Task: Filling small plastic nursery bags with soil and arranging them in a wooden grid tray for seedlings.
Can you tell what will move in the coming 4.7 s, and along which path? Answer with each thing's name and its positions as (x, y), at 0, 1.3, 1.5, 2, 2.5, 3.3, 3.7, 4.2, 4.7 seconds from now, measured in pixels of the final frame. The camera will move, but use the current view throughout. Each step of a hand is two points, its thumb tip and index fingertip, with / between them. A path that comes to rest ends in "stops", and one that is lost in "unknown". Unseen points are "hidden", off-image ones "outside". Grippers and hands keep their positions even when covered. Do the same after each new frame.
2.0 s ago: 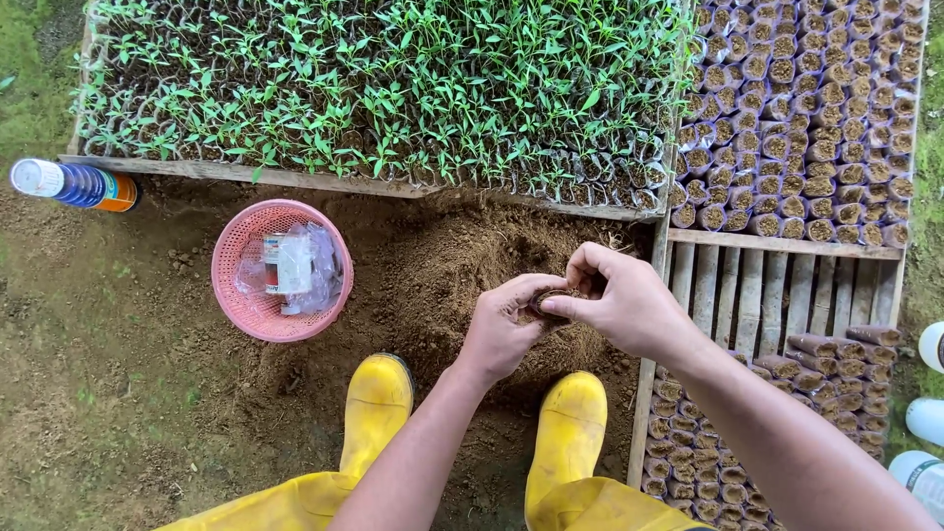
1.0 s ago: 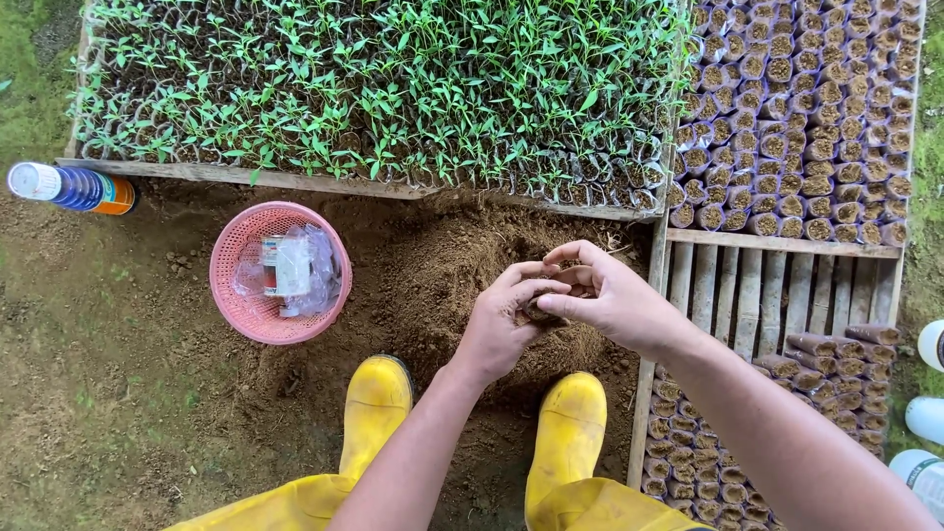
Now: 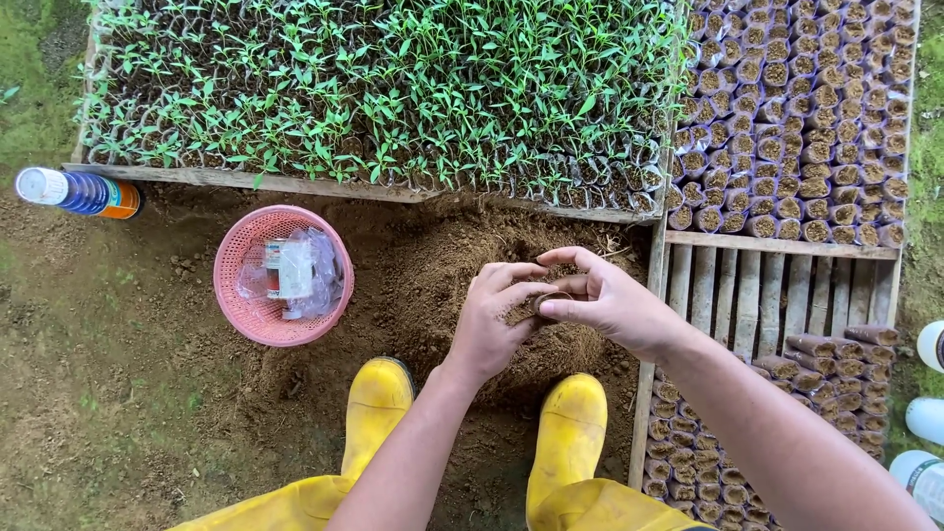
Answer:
small soil-filled plastic nursery bag: (543, 305) (539, 293) (535, 291) (544, 285) (555, 291) (703, 284) (790, 334) (794, 354) (799, 356)
left hand: (551, 312)/(555, 289) (543, 300)/(546, 276) (535, 297)/(543, 271) (540, 290)/(550, 267) (555, 292)/(562, 270) (676, 289)/(682, 272) (729, 322)/(783, 292) (764, 354)/(790, 325) (792, 372)/(810, 340)
right hand: (544, 310)/(542, 255) (568, 260)/(561, 267) (582, 270)/(561, 253) (578, 274)/(563, 261) (577, 285)/(567, 280) (736, 285)/(726, 278) (819, 338)/(811, 332) (815, 353)/(808, 345) (808, 353)/(805, 346)

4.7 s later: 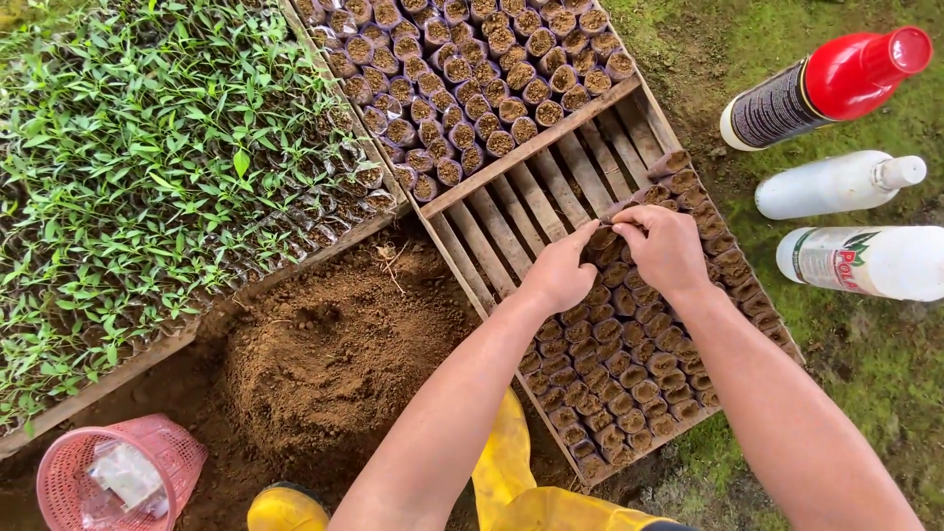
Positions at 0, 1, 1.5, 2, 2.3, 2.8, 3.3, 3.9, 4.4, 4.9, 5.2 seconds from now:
empty clear plastic nursery bag: hidden hidden hidden hidden hidden hidden hidden (150, 411) (216, 390) (211, 386) (214, 393)
left hand: (589, 268)/(597, 221) (579, 266)/(594, 221) (577, 254)/(585, 218) (438, 281)/(432, 262) (302, 351)/(306, 335) (123, 471)/(103, 473) (141, 444)/(125, 451) (136, 416)/(146, 420) (204, 400)/(203, 401) (187, 405)/(205, 410) (180, 411)/(202, 414)
right hand: (619, 226)/(614, 220) (606, 234)/(614, 223) (608, 217)/(604, 220) (453, 271)/(431, 271) (316, 322)/(302, 326) (176, 424)/(166, 434) (173, 433)/(167, 439) (168, 427)/(140, 369) (224, 393)/(196, 370) (235, 405)/(210, 361) (235, 406)/(213, 356)

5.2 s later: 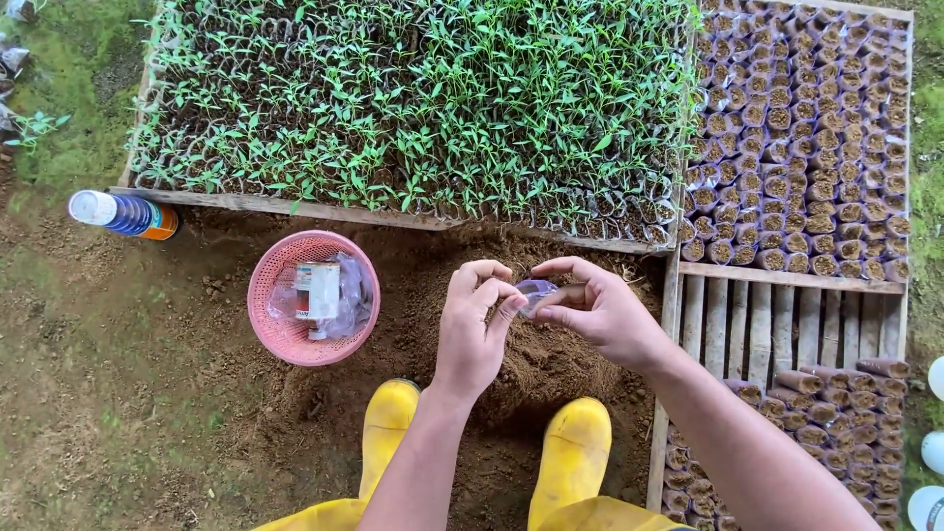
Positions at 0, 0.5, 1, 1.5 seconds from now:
left hand: (522, 293)/(518, 304) (517, 296)/(516, 304) (520, 303)/(515, 307) (517, 288)/(538, 294)

